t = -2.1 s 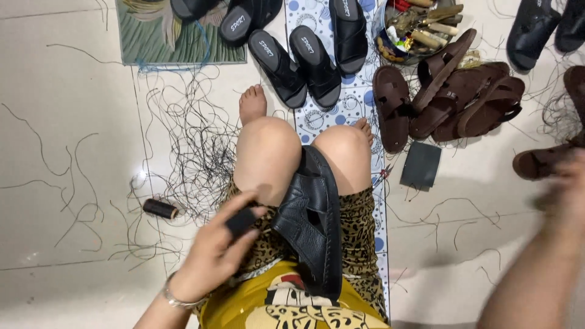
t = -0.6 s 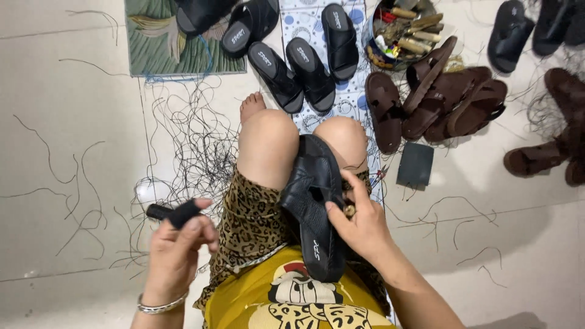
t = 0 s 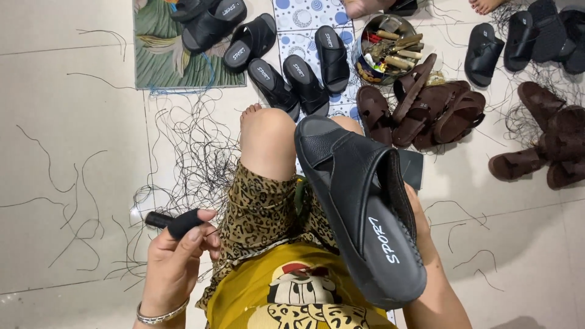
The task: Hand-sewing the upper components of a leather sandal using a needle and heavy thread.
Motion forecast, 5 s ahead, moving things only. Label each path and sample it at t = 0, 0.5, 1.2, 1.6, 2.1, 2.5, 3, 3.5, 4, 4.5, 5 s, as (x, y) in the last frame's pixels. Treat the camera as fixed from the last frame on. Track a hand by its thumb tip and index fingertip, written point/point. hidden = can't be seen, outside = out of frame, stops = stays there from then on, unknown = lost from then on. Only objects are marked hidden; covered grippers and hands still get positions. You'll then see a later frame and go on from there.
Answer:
black leather sandal: (361, 208) (327, 201) (317, 213) (316, 215) (312, 212) (316, 200) (319, 208) (320, 212) (320, 213) (318, 215) (321, 210)
wooden-handled awl: (357, 212) (363, 219) (369, 223) (375, 222) (376, 216) (377, 211) stops
left hand: (198, 231)/(208, 214) (218, 209)/(215, 191) (333, 185)/(323, 186) (333, 182)/(323, 185) (326, 177)/(330, 167) (318, 171)/(307, 177) (320, 176)/(311, 186) (321, 181)/(307, 189) (318, 187)/(306, 203) (318, 195)/(306, 199) (315, 188)/(317, 183)
right hand: (380, 186)/(372, 162) (345, 213)/(358, 180) (372, 222)/(347, 200) (369, 220)/(346, 200) (351, 216)/(345, 200) (337, 223)/(335, 203) (329, 235)/(325, 220) (328, 242)/(319, 226) (328, 239)/(324, 228) stops

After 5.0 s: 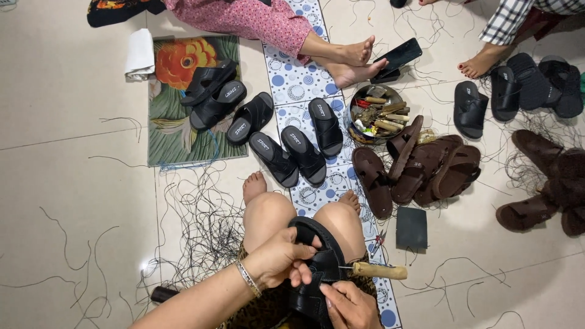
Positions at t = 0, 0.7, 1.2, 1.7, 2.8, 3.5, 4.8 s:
black leather sandal: (320, 272) (320, 268) (335, 259) (347, 252) (302, 263) (304, 274) (304, 268)
wooden-handled awl: (377, 271) (377, 271) hidden hidden (368, 277) hidden (385, 300)
left hand: (312, 251)/(314, 245) (301, 262)/(296, 253) (173, 206)/(173, 202) (247, 215)/(248, 211) (289, 233)/(275, 228) (290, 242)/(291, 234) (291, 234)/(307, 219)

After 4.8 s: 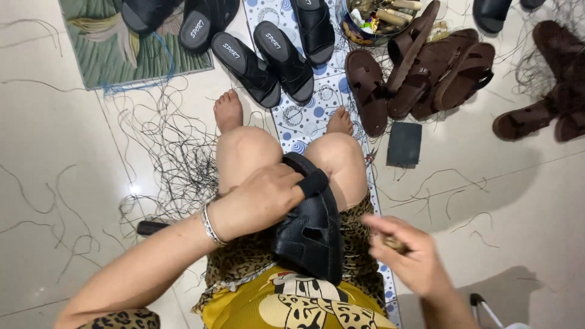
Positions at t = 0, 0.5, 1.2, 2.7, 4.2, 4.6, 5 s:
black leather sandal: (311, 221) (303, 222) (303, 222) (304, 229) (302, 227) (304, 225) (305, 232)
wooden-handled awl: (393, 243) (445, 233) (515, 219) (359, 228) (328, 213) (338, 224) (344, 230)
left hand: (296, 198)/(314, 180) (282, 185)/(293, 167) (266, 196)/(259, 200) (301, 203)/(297, 193) (307, 191)/(298, 185) (272, 214)/(261, 211) (293, 220)/(298, 215)
right hand: (372, 251)/(365, 229) (367, 221)/(355, 214) (498, 177)/(502, 162) (363, 240)/(332, 220) (337, 222)/(338, 215) (344, 232)/(342, 218) (346, 240)/(346, 224)

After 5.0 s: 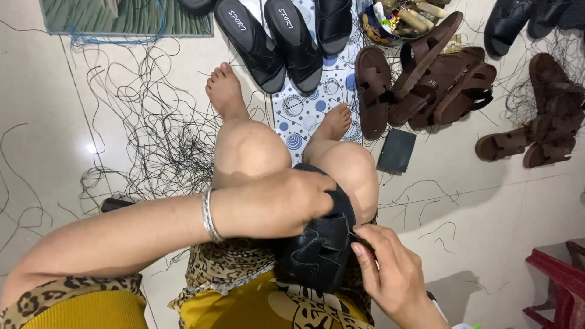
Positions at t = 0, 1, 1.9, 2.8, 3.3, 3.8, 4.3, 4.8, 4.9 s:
black leather sandal: (318, 233) (319, 226) (315, 218) (315, 218) (329, 224) (321, 202) (320, 223) (317, 240) (318, 231)
wooden-handled awl: (356, 235) (407, 251) (519, 251) (405, 214) (379, 218) hidden hidden hidden (356, 233)
black sewing thread: hidden hidden (274, 205) (266, 165) (265, 155) (265, 155) hidden hidden hidden
left hand: (313, 221)/(320, 217) (304, 204)/(317, 197) (265, 210)/(254, 215) (173, 95)/(170, 97) (334, 221)/(357, 189) (347, 211)/(367, 193) (306, 221)/(289, 216) (319, 237)/(327, 234) (316, 217)/(323, 214)
right hand: (357, 245)/(360, 230) (389, 253)/(384, 238) (545, 214)/(530, 215) (390, 200)/(388, 189) (373, 234)/(351, 210) (358, 216)/(352, 207) (350, 235)/(355, 212) (352, 247)/(359, 223) (352, 247)/(358, 223)

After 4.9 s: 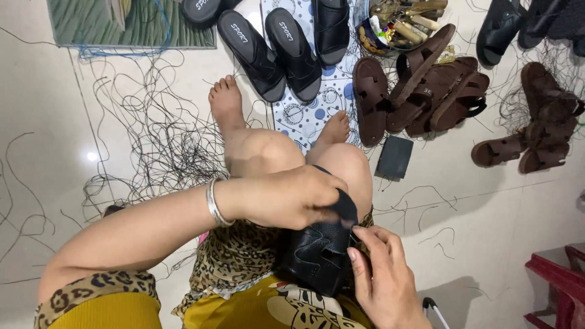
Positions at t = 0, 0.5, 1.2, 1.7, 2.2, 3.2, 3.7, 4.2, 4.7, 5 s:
wooden-handled awl: (357, 239) (384, 256) (383, 256) (382, 256) (384, 263) (503, 252) (552, 247) (387, 228) (370, 250) (437, 221)
black sewing thread: hidden hidden hidden hidden hidden (305, 182) (270, 177) (271, 185) (273, 196) (253, 184)
left hand: (318, 223)/(325, 220) (317, 218)/(312, 213) (314, 207)/(313, 206) (325, 215)/(325, 211) (328, 214)/(322, 211) (293, 185)/(309, 169) (191, 136)/(194, 133) (289, 197)/(281, 205) (225, 133)/(237, 166) (198, 149)/(192, 146)
right hand: (353, 254)/(359, 229) (383, 276)/(367, 240) (349, 248)/(346, 225) (388, 266)/(360, 233) (387, 268)/(363, 241) (381, 210)/(370, 203) (552, 194)/(559, 191) (366, 228)/(360, 214) (381, 223)/(372, 238) (434, 209)/(446, 174)

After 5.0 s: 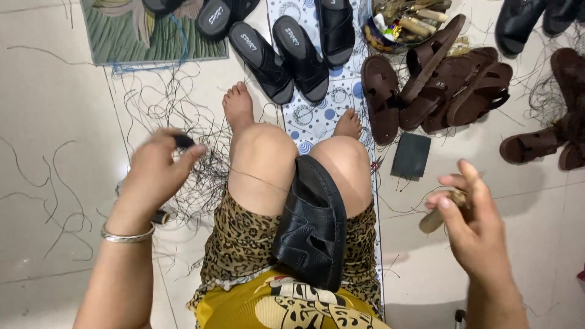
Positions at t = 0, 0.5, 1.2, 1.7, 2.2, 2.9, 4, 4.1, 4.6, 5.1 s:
wooden-handled awl: (441, 213) (376, 228) (384, 224) (348, 221) (356, 227) hidden (351, 227) (348, 227) (356, 228) (359, 231)
black sewing thread: (256, 179) hidden hidden hidden hidden hidden (243, 149) (241, 148) hidden hidden
left hand: (201, 146)/(197, 143) (319, 202)/(320, 190) (326, 193)/(318, 192) (327, 197)/(319, 192) (302, 238)/(293, 235) (311, 212)/(308, 205) (322, 196)/(319, 193) (321, 195)/(317, 192) (311, 244)/(299, 240) (300, 242)/(291, 239)
right hand: (437, 201)/(450, 165) (378, 243)/(350, 218) (384, 243)/(354, 208) (355, 229)/(357, 217) (360, 236)/(360, 218) (433, 264)/(409, 230) (367, 247)/(358, 225) (356, 239)/(359, 227) (358, 239)/(359, 219) (357, 241)/(360, 218)

